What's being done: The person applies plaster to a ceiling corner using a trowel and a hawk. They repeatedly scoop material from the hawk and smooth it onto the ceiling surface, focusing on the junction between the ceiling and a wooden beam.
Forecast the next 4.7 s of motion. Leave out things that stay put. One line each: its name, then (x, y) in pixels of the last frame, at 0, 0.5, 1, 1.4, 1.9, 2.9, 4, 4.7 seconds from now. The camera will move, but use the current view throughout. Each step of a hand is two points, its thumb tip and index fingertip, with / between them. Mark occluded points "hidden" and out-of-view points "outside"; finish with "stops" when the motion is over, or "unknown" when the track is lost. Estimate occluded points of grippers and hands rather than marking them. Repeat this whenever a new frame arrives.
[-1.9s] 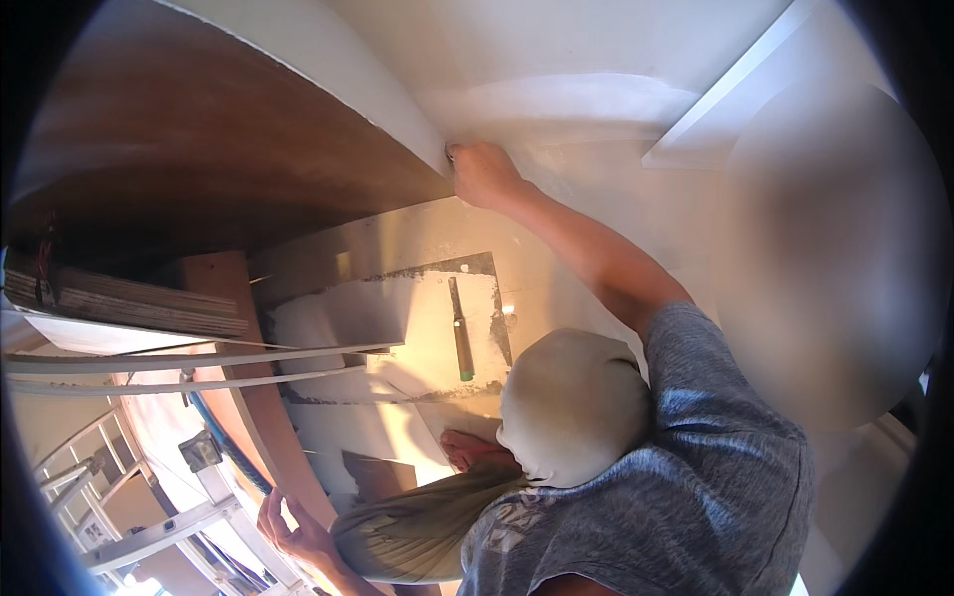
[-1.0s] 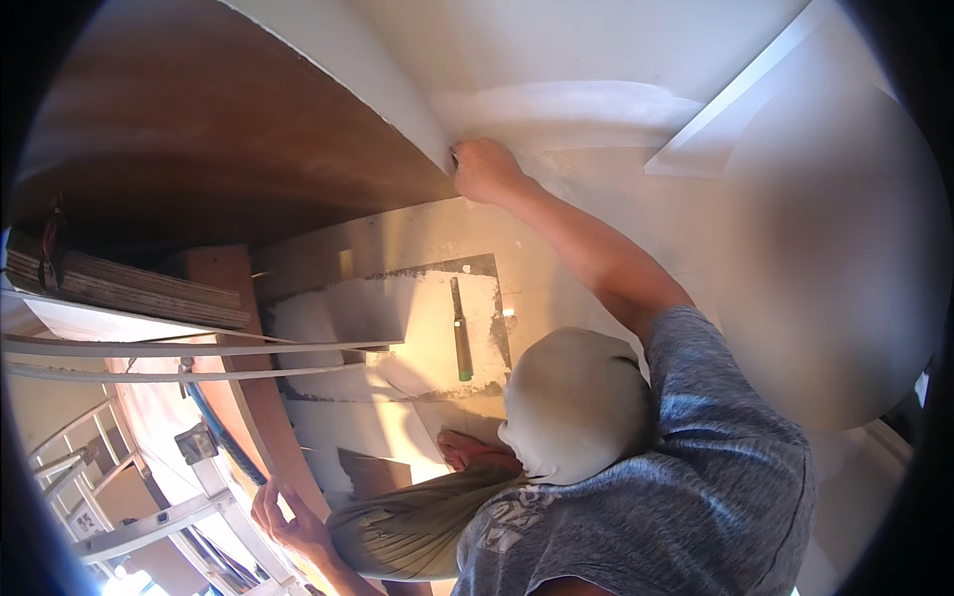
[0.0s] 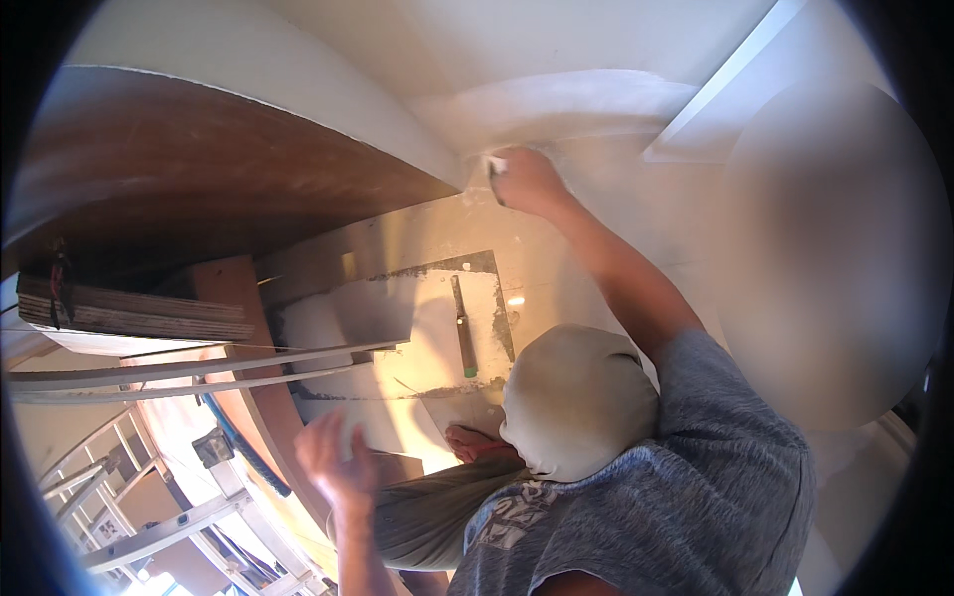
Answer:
white and dark gray sandpaper pad: (495, 173) (619, 207) (619, 214) (620, 212) (476, 164) (461, 172) (457, 164) (457, 162)
left hand: (353, 432)/(342, 412) (457, 208)/(453, 162) (453, 209)/(448, 173) (475, 236)/(469, 196) (409, 298)/(390, 269) (421, 302)/(395, 265) stops
right hand: (504, 178)/(494, 167) (628, 205)/(625, 190) (628, 211)/(626, 196) (630, 210)/(629, 198) (485, 178)/(477, 157) (469, 177)/(458, 159) (465, 172)/(453, 150) (467, 172)/(456, 149)

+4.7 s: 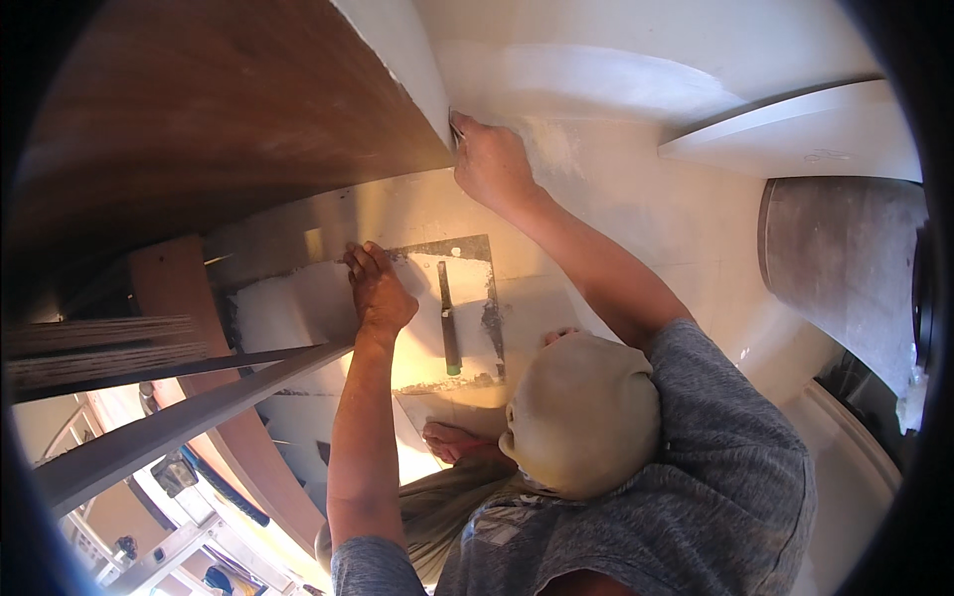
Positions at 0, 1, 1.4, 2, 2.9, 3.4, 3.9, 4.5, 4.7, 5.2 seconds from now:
white and dark gray sandpaper pad: (455, 133) (464, 138) (465, 149) (472, 140) (457, 152) (456, 153) (455, 137) (451, 143) (453, 124) (454, 130)
right hand: (467, 146)/(454, 118) (468, 143)/(458, 115) (466, 156)/(459, 130) (475, 160)/(477, 136) (465, 165)/(456, 139) (465, 165)/(455, 137) (466, 157)/(456, 131) (461, 158)/(450, 130) (467, 148)/(456, 122) (467, 154)/(453, 122)

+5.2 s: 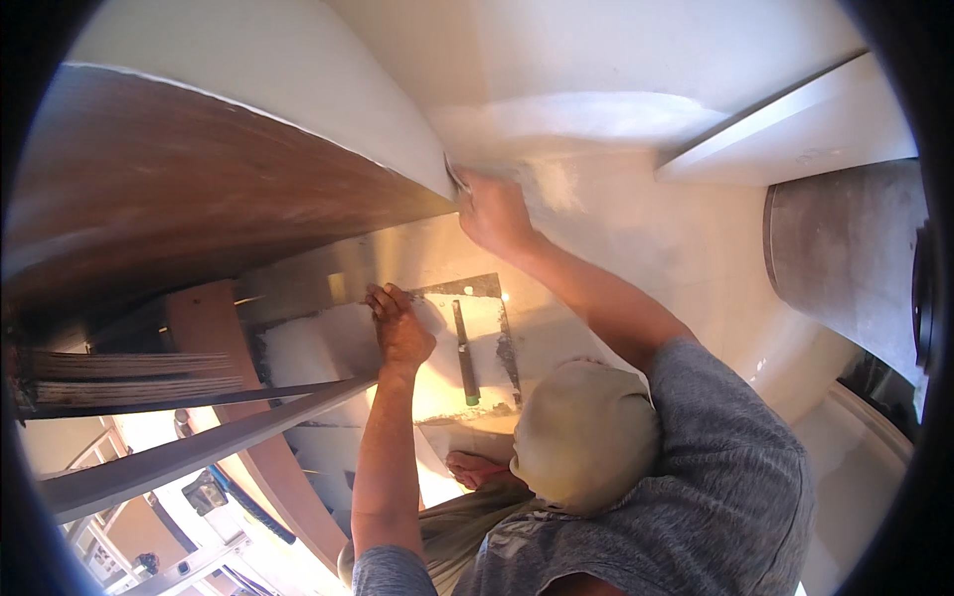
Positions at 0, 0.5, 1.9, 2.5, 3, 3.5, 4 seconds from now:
white and dark gray sandpaper pad: (456, 176) (463, 194) (454, 194) (456, 198) (455, 186) (459, 174) (466, 190)
right hand: (470, 198)/(454, 169) (472, 205)/(457, 178) (469, 211)/(452, 180) (469, 213)/(453, 184) (469, 203)/(456, 178) (475, 194)/(460, 171) (479, 206)/(466, 187)

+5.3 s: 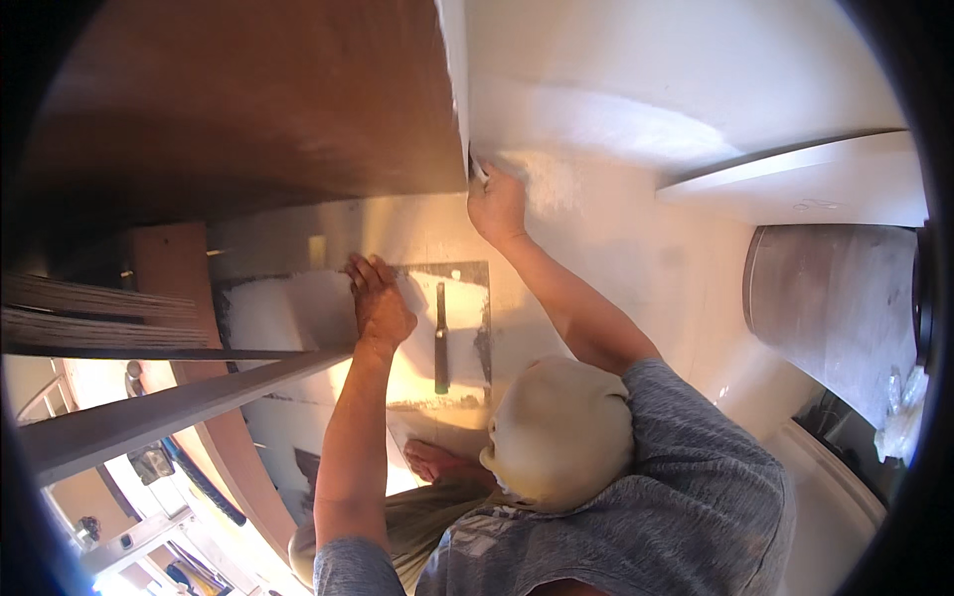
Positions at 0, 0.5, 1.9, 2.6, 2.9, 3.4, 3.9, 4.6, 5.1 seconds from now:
white and dark gray sandpaper pad: (477, 168) (466, 151) (464, 166) (462, 143) (458, 158) (462, 147) (461, 137) (462, 170) (464, 174)
right hand: (479, 177)/(472, 149) (470, 182)/(466, 154) (473, 181)/(466, 151) (474, 180)/(464, 144) (473, 179)/(463, 146) (474, 177)/(465, 143) (477, 168)/(466, 133) (472, 184)/(462, 153) (471, 192)/(463, 167)

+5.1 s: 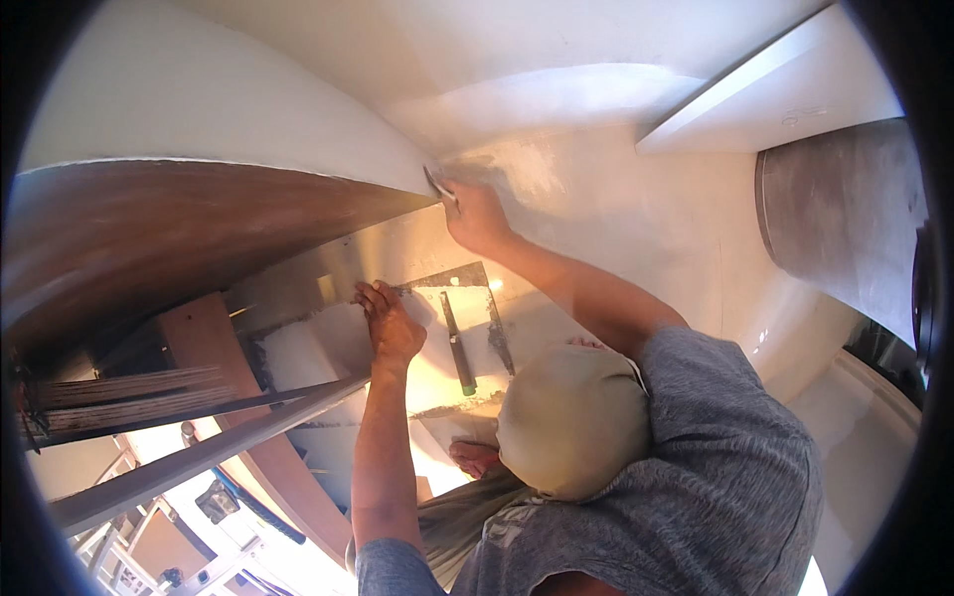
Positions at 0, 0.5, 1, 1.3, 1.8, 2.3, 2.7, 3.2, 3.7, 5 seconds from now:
white and dark gray sandpaper pad: (438, 185) (533, 182) (644, 209) (645, 209) (643, 209) (643, 209) (643, 209) (642, 210) (646, 208) (644, 197)
left hand: (403, 318)/(372, 285) (413, 317)/(392, 276) (420, 228)/(418, 181) (426, 223)/(421, 185) (424, 224)/(418, 184) (410, 224)/(407, 180) (428, 224)/(421, 188) (426, 226)/(421, 188) (429, 233)/(423, 191) (465, 324)/(451, 325)
right hand: (449, 199)/(436, 178) (533, 198)/(529, 182) (644, 215)/(651, 203) (645, 216)/(649, 205) (642, 216)/(647, 209) (642, 215)/(646, 207) (641, 217)/(646, 206) (641, 215)/(646, 210) (645, 214)/(649, 207) (507, 318)/(506, 299)

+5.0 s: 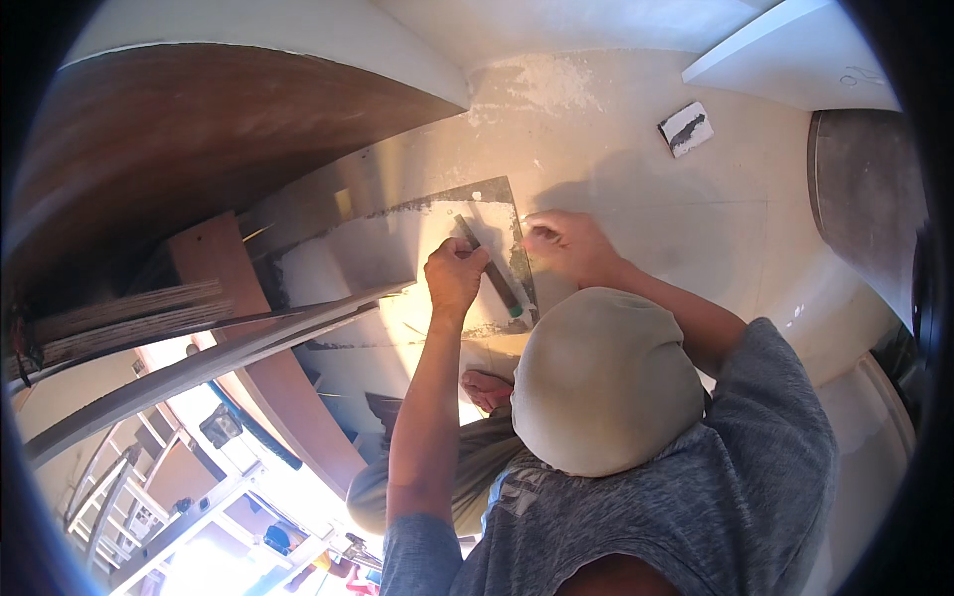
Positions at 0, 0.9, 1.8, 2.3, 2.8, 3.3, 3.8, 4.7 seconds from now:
putty knife with black and green handle: (489, 267) (468, 124) (531, 137) (503, 124) (474, 121) (469, 125) (472, 129) (472, 119)
left hand: (485, 250)/(471, 250) (470, 240)/(416, 200) (442, 142)/(445, 104) (432, 147)/(440, 106) (456, 190)/(457, 137) (452, 268)/(397, 231) (472, 266)/(405, 223) (474, 266)/(407, 224)
right hand: (526, 242)/(529, 223) (468, 145)/(470, 109) (526, 158)/(531, 132) (500, 146)/(503, 116) (478, 145)/(475, 119) (470, 148)/(467, 124) (475, 146)/(470, 119) (474, 138)/(469, 113)

